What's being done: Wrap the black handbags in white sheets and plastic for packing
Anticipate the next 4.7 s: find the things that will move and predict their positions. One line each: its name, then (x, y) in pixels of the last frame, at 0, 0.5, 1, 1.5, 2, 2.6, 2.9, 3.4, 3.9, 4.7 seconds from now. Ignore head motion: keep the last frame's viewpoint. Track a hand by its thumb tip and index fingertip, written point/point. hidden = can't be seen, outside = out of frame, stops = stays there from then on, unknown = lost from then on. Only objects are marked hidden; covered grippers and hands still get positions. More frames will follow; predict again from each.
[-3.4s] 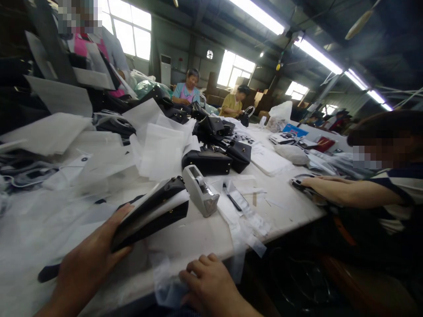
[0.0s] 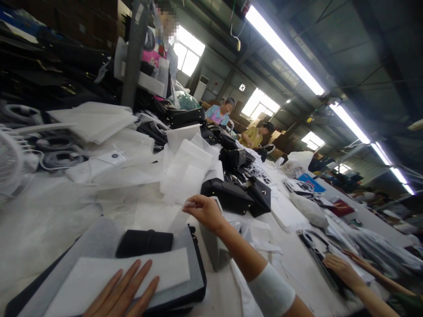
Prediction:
translucent plastic strip: (177, 220) (194, 219) (182, 257) (180, 272) (184, 282) (188, 289) (181, 283) (183, 264) (184, 264) (183, 280)
right hand: (182, 210)/(184, 207) (205, 213)/(204, 216) (188, 274)/(182, 278) (187, 314)/(176, 304) outside/(176, 312) outside (198, 256)/(191, 242) (174, 243)/(175, 240) (187, 244)/(183, 234) outside

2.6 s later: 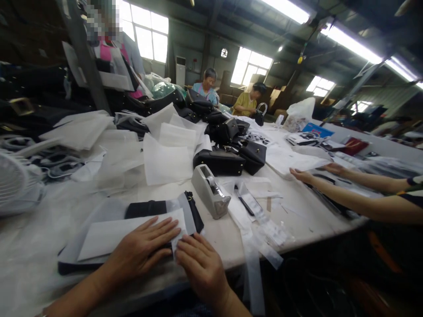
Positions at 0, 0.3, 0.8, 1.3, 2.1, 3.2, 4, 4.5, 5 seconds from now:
translucent plastic strip: (177, 225) (179, 228) (181, 218) (179, 215) (180, 225) (178, 235) (177, 228) (184, 246) (181, 232)
left hand: (168, 252)/(181, 231) (169, 248)/(182, 231) (170, 245)/(182, 232) (171, 248)/(182, 231) (169, 248)/(182, 228) (165, 245)/(181, 236) (166, 242)/(180, 233) (164, 249)/(182, 242) (162, 248)/(181, 239)
right hand: (182, 264)/(176, 258) (185, 206)/(178, 198) (173, 207)/(175, 206) (179, 203)/(175, 197) (174, 290)/(163, 284) outside unknown

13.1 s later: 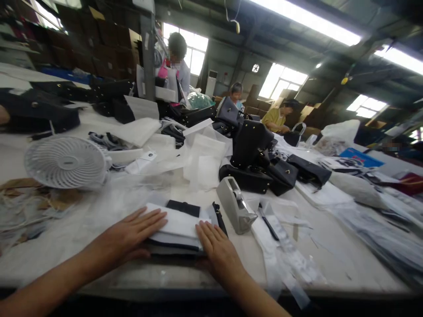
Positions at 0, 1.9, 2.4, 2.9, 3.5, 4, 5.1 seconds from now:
black handbag with white padding sheets: (177, 225) hidden hidden (180, 223) (176, 215) (166, 196) (163, 193)
translucent plastic strip: (207, 222) (213, 218) (213, 218) (214, 210) (209, 199) (194, 175) (187, 172)
translucent plastic strip: hidden (279, 209) (261, 265) (195, 270) (194, 248) (190, 220) (174, 211)
right hand: (201, 255)/(195, 227) (286, 214)/(288, 213) (249, 248)/(251, 255) (199, 254)/(202, 242) (199, 237)/(194, 234) (162, 226)/(156, 252) (174, 200)/(173, 200)

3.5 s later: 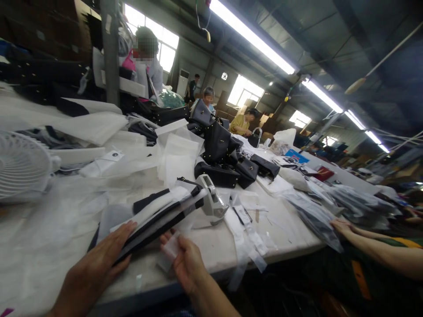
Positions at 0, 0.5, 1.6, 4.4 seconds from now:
black handbag with white padding sheets: (151, 217) (138, 198) (133, 195) (162, 227)
translucent plastic strip: (185, 196) (169, 174) (163, 172) (198, 217)
translucent plastic strip: (172, 245) (166, 219) (148, 213) (132, 198)
left hand: (130, 255)/(133, 227) (110, 230)/(105, 205) (103, 226)/(96, 206) (117, 264)/(144, 249)
right hand: (177, 233)/(172, 231) (136, 230)/(129, 258) (148, 201)/(147, 202) (130, 202)/(140, 206)

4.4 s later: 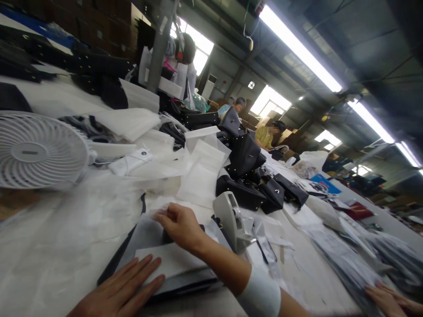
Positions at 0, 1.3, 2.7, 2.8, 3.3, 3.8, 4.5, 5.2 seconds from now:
translucent plastic strip: (159, 213) (160, 268) (154, 299) (156, 302) (151, 308) (152, 293) (156, 273) (152, 315)
left hand: (131, 293)/(161, 280) (149, 290)/(163, 270) (143, 294)/(163, 264) (138, 292)/(163, 265) (142, 293)/(161, 269) (143, 300)/(163, 278) (140, 304)/(164, 281) (135, 312)/(163, 288)
right hand: (155, 217)/(165, 223) (162, 305)/(146, 311) outside outside outside unknown

